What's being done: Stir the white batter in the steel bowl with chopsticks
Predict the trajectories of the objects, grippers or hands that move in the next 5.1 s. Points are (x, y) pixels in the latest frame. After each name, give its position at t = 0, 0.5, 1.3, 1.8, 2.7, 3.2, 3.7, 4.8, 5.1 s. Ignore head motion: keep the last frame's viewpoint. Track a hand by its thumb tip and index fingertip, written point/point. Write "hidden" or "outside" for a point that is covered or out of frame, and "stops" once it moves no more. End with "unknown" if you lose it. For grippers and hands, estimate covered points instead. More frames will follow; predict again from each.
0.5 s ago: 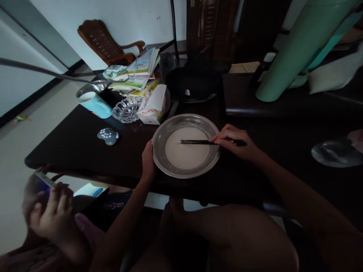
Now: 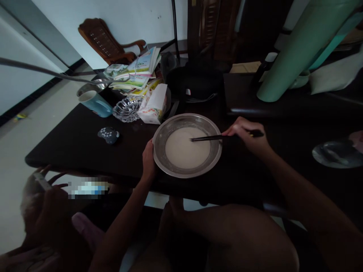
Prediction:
pair of black chopsticks: (227, 137) (233, 139) (233, 140) (218, 146) (213, 143) (225, 137) (230, 141) (229, 139) (219, 140)
right hand: (230, 129)/(226, 140) (235, 124)/(230, 140) (236, 124)/(232, 140) (224, 134)/(221, 143) (222, 136)/(219, 143) (228, 129)/(225, 140) (231, 125)/(229, 141) (230, 127)/(227, 140) (224, 133)/(221, 142)

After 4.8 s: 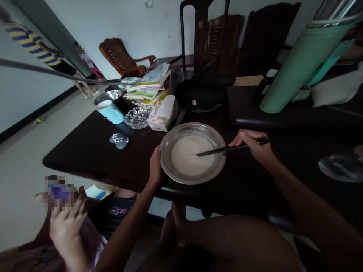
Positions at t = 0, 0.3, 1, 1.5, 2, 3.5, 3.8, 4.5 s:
pair of black chopsticks: (233, 148) (224, 148) (223, 148) (233, 147) (226, 154) (233, 150) (233, 147) (226, 147)
right hand: (233, 136)/(231, 149) (228, 142)/(225, 150) (226, 145)/(223, 150) (235, 136)/(232, 149) (229, 141)/(228, 153) (234, 136)/(231, 150) (234, 137)/(231, 149) (230, 140)/(227, 149)

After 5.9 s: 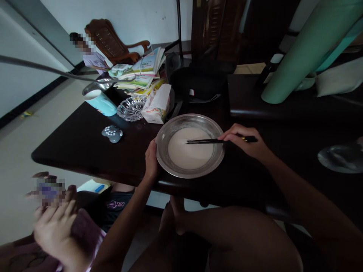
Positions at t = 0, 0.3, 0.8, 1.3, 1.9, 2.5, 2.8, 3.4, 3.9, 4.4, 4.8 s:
pair of black chopsticks: (222, 141) (218, 144) (231, 141) (222, 147) (230, 145) (223, 141) (220, 143) (224, 146) (222, 142) (232, 143) (229, 146)

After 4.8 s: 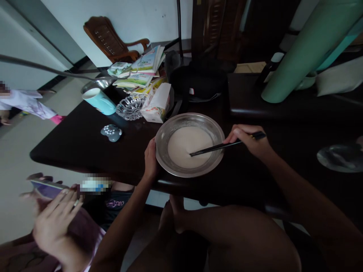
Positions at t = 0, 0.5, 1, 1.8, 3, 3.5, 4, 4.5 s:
pair of black chopsticks: (228, 145) (219, 141) (235, 140) (225, 145) (219, 142) (230, 141) (218, 144) (230, 139)

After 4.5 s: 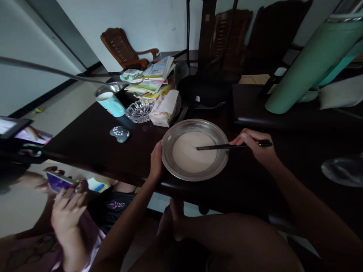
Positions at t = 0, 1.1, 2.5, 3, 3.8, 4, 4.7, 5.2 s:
pair of black chopsticks: (234, 146) (232, 151) (231, 151) (225, 146) (237, 145) (220, 151) (221, 150) (233, 144)
right hand: (235, 137)/(232, 148) (233, 139)/(230, 150) (233, 140)/(230, 151) (232, 139)/(228, 147) (238, 135)/(234, 147) (230, 142)/(227, 148) (230, 141)/(227, 148) (235, 137)/(232, 147)

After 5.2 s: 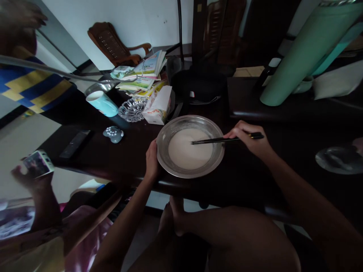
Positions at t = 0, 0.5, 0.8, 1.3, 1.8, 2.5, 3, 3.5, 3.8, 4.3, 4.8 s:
pair of black chopsticks: (227, 139) (224, 148) (228, 145) (218, 145) (229, 145) (229, 145) (216, 146) (230, 141) (224, 140) (228, 145) (218, 142)
right hand: (229, 132)/(227, 142) (227, 135)/(224, 146) (229, 133)/(227, 145) (225, 137)/(223, 145) (229, 132)/(229, 146) (229, 132)/(227, 145) (224, 138)/(221, 144) (229, 131)/(227, 143) (226, 135)/(223, 142) (228, 133)/(226, 146) (225, 137)/(221, 142)

